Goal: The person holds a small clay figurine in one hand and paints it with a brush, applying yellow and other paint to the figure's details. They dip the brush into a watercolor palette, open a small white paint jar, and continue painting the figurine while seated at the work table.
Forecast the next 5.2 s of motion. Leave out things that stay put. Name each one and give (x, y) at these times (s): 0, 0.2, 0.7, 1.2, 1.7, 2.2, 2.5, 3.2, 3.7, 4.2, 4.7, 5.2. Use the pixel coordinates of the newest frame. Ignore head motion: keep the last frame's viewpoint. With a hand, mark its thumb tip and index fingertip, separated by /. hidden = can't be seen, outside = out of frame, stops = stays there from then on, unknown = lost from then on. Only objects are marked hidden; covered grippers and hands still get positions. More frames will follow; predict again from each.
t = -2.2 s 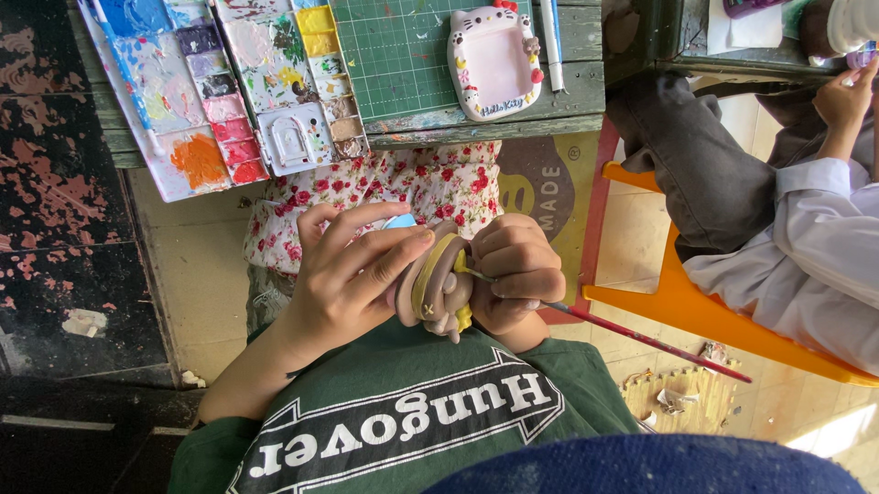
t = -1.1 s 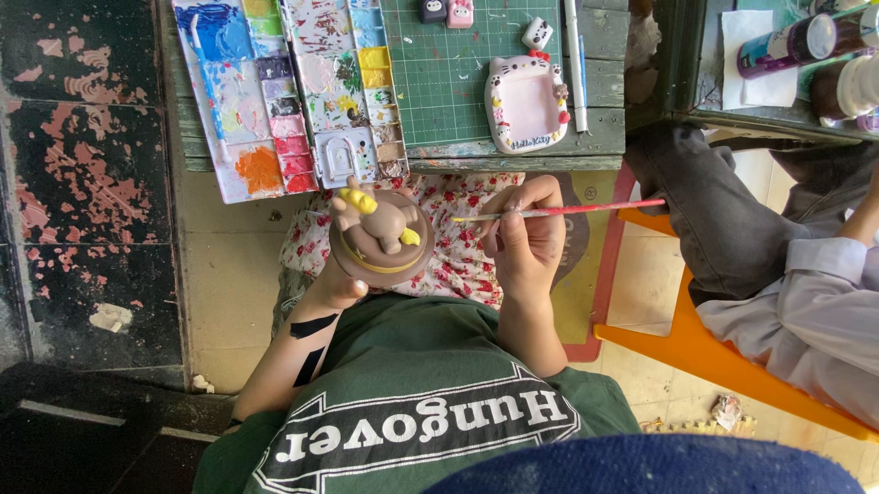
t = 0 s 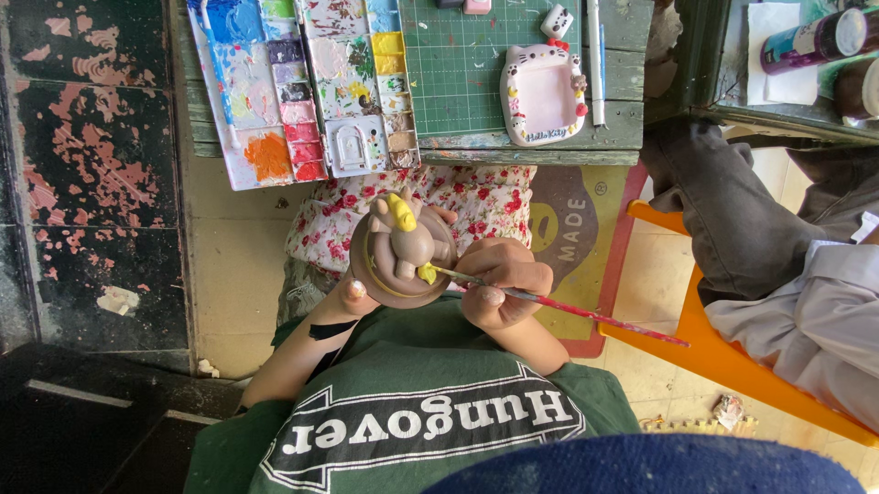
brown and yellow clay figurine: (401, 251) (403, 252) (405, 247) (402, 245) (403, 251) (406, 251) (408, 251) (401, 252) (401, 257) (408, 268) (424, 254) (419, 239)
red-handled paintbrush: (556, 305) (564, 313) (562, 303) (569, 281) (572, 278) (571, 268) (564, 305) (561, 307) (566, 296) (610, 262) (612, 255) (598, 229)
left hand: (359, 292)/(429, 205) (360, 293)/(429, 207) (361, 287)/(426, 196) (359, 283)/(423, 189) (360, 291)/(420, 192) (370, 297)/(423, 193) (384, 300)/(427, 196) (397, 308)/(420, 200) (413, 313)/(421, 202) (431, 316)/(398, 203) (461, 264)/(396, 218) (455, 254)/(386, 206)
right hand: (485, 291)/(490, 278) (490, 295)/(489, 285) (490, 293)/(496, 269) (503, 274)/(501, 259) (510, 270)/(505, 259) (511, 262)/(505, 257) (496, 285)/(498, 270) (492, 288)/(491, 277) (503, 286)/(497, 272) (611, 261)/(579, 256) (562, 224)/(576, 221) (539, 217)/(540, 220)

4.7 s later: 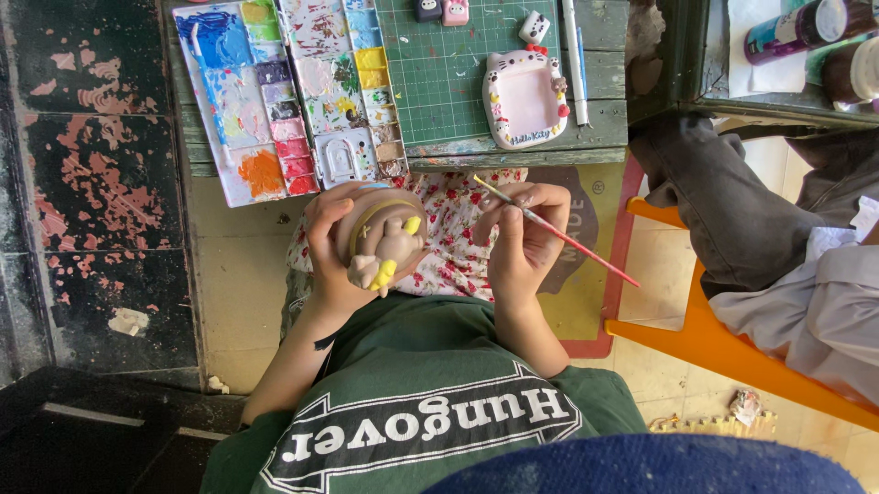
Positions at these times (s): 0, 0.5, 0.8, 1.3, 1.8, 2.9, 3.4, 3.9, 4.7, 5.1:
brown and yellow clay figurine: (382, 239) (378, 226) (365, 233) (336, 214) (332, 185) (339, 225) (342, 262) (350, 238) (332, 235) (334, 229)
red-handled paintbrush: (556, 231) (543, 207) (532, 218) (534, 214) (532, 181) (553, 214) (539, 254) (511, 249) (491, 250) (506, 240)
left hand: (422, 250)/(348, 204) (417, 241)/(341, 195) (404, 239)/(317, 196) (385, 231)/(296, 169) (381, 208)/(291, 137) (286, 251)/(350, 156) (291, 293)/(351, 187) (385, 288)/(326, 187) (390, 263)/(291, 193) (367, 239)/(288, 200)
right hand: (509, 205)/(522, 201) (488, 200)/(490, 203) (478, 195)/(487, 194) (493, 180)/(499, 175) (492, 154)/(499, 148) (513, 188)/(522, 182) (499, 232)/(500, 230) (466, 226)/(470, 222) (444, 227)/(453, 223) (474, 219)/(472, 226)

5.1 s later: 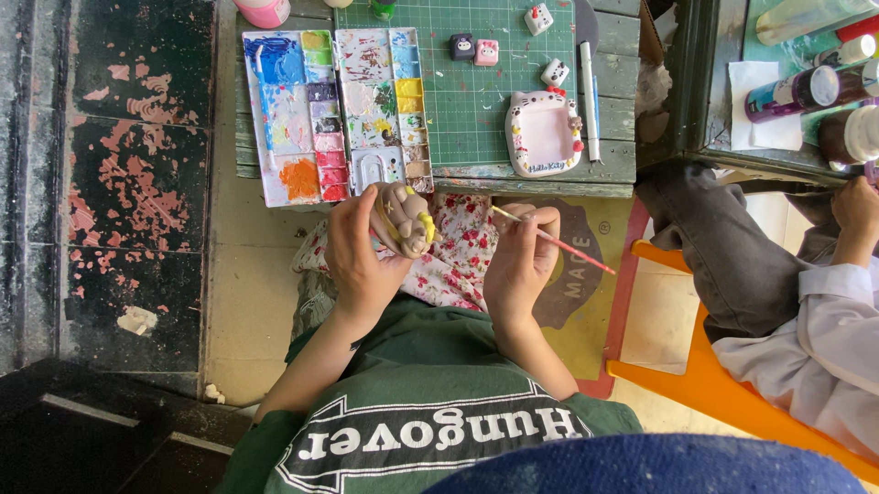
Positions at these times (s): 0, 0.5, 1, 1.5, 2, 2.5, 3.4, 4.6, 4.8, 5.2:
brown and yellow clay figurine: (401, 221) (396, 218) (382, 219) (412, 212) (426, 214) (417, 223) (221, 214) (228, 60) (214, 52) (169, 64)
red-handled paintbrush: (554, 239) (530, 236) (468, 256) (470, 257) (480, 259) (473, 260) (546, 217) (488, 102) (458, 101) (454, 110)
left hand: (424, 234)/(371, 189) (438, 239)/(367, 180) (423, 238)/(343, 185) (438, 251)/(374, 181) (428, 250)/(376, 180) (423, 258)/(364, 174) (211, 221)/(157, 177) (212, 68)/(174, 22) (200, 55)/(153, 13) (157, 65)/(103, 29)
right hand: (525, 219)/(523, 225) (492, 210)/(493, 191) (432, 252)/(457, 231) (428, 248)/(461, 236) (456, 241)/(470, 237) (442, 245)/(463, 240) (558, 193)/(536, 198) (453, 91)/(456, 85) (425, 95)/(437, 88) (422, 103)/(432, 98)

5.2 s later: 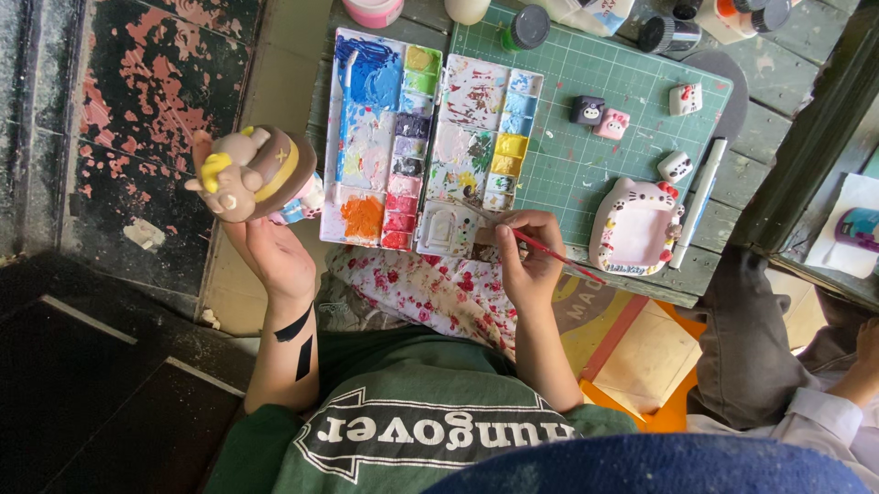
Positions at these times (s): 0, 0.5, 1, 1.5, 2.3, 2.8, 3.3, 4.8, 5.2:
brown and yellow clay figurine: (258, 174) (249, 192) (265, 201) (272, 197) (277, 202) (276, 206) (282, 209) (289, 214) (286, 217)
red-handled paintbrush: (533, 243) (508, 255) (485, 247) (474, 250) (453, 281) (469, 289) stops
left hand: (248, 191)/(193, 120) (240, 201)/(179, 133) (252, 204)/(194, 136) (255, 195)/(203, 134) (265, 202)/(211, 141) (264, 209)/(208, 149) (269, 209)/(231, 148) (272, 213)/(243, 154) (270, 214)/(241, 154)
right hand: (502, 222)/(514, 221) (475, 240)/(483, 237) (461, 231)/(473, 234) (449, 232)/(464, 236) (437, 262)/(444, 267) (448, 271)/(456, 272) (436, 274)/(448, 271) stops

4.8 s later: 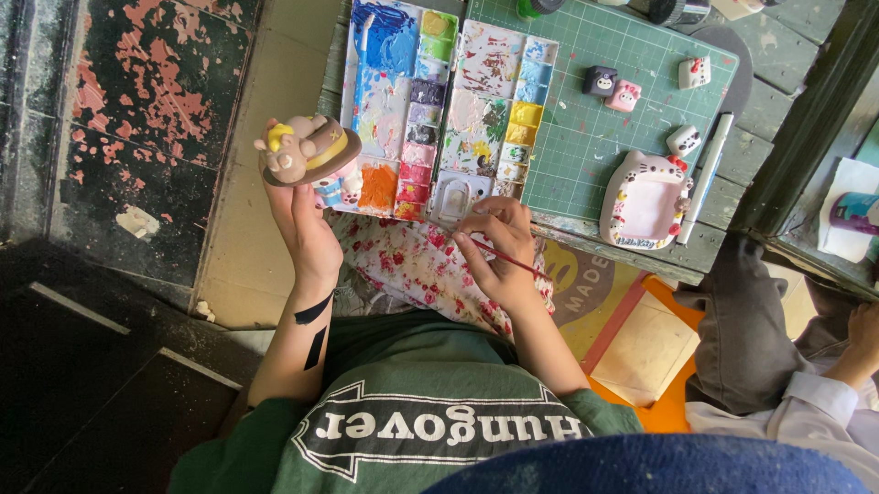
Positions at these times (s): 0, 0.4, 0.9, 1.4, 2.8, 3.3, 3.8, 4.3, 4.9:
red-handled paintbrush: (483, 247) (483, 248) (531, 228) (508, 222) (472, 247) stops
left hand: (296, 147)/(263, 88) (294, 148)/(261, 87) (292, 148)/(252, 84) (298, 146)/(254, 82) (296, 158)/(252, 96) (299, 159)/(255, 94) (301, 161)/(257, 97) (299, 161)/(257, 99) (316, 183)/(259, 102)
right hand: (458, 237)/(464, 232) (458, 239)/(462, 235) (510, 209)/(503, 212) (479, 210)/(490, 209) (445, 230)/(451, 226) (444, 233)/(449, 229) (450, 229)/(454, 227) (449, 228)/(453, 225) (448, 236)/(451, 232)

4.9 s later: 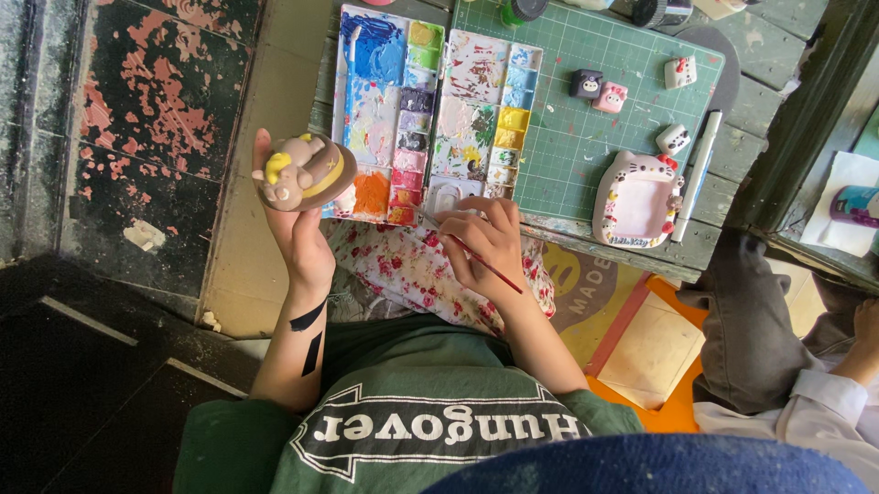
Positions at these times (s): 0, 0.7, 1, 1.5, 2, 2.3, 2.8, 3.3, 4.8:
brown and yellow clay figurine: (305, 173) (302, 175) (298, 178) (497, 165) (567, 191) (557, 188) stops
red-handled paintbrush: (467, 248) (473, 243) (495, 252) (668, 286) (694, 302) (684, 286) (675, 276) (682, 267) (515, 351)
small white paint jar: hidden hidden hidden outside outside outside outside outside (470, 346)
left hand: (312, 185)/(256, 107) (319, 193)/(258, 122) (338, 209)/(251, 136) (541, 225)/(505, 120) (586, 240)/(624, 154) (568, 236)/(629, 135) (552, 213)/(621, 109) (455, 58)/(444, 53) (468, 389)/(502, 345)
right hand: (445, 235)/(447, 232) (447, 233)/(453, 228) (470, 239)/(476, 240) (674, 270)/(673, 271) (695, 281)/(698, 287) (680, 268)/(683, 273) (667, 260)/(674, 264) (689, 256)/(686, 240) (472, 368)/(503, 361)

